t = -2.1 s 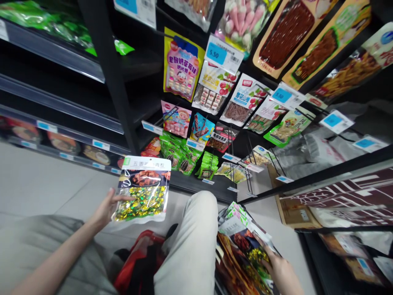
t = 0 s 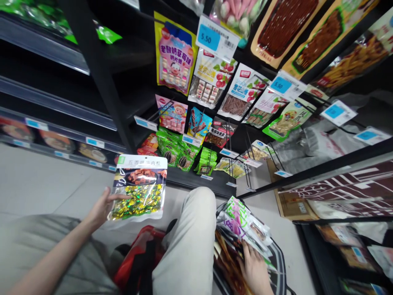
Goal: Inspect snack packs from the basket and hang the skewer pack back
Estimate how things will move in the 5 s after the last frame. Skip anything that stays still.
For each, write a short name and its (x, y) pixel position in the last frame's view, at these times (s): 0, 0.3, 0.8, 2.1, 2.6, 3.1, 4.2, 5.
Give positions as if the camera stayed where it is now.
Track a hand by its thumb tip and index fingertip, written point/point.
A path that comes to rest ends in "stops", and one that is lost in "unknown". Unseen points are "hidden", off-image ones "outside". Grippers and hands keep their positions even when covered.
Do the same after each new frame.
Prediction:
white beef cube snack pack with gold-green candies: (139, 188) (139, 188) hidden (146, 204) (131, 195) (134, 194) stops
bunch of green, purple and white snack packs: (242, 223) (243, 223) (234, 215) hidden hidden hidden hidden hidden
right hand: (241, 256)/(242, 241) (240, 253)/(243, 240) (223, 227)/(226, 213) unknown

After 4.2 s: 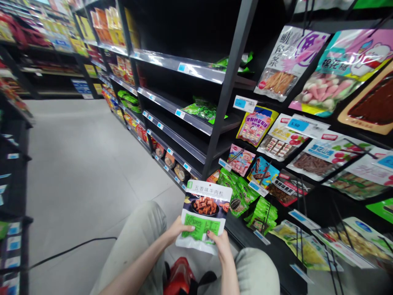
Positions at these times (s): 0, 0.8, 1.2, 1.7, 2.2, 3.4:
white beef cube snack pack with gold-green candies: (204, 216) (203, 217) (203, 217) (204, 216) (204, 217) (200, 209)
right hand: (208, 233)/(208, 224) (208, 232)/(209, 225) (208, 231)/(209, 225) (209, 229)/(210, 224) (209, 229)/(210, 224) (200, 227)/(201, 218)

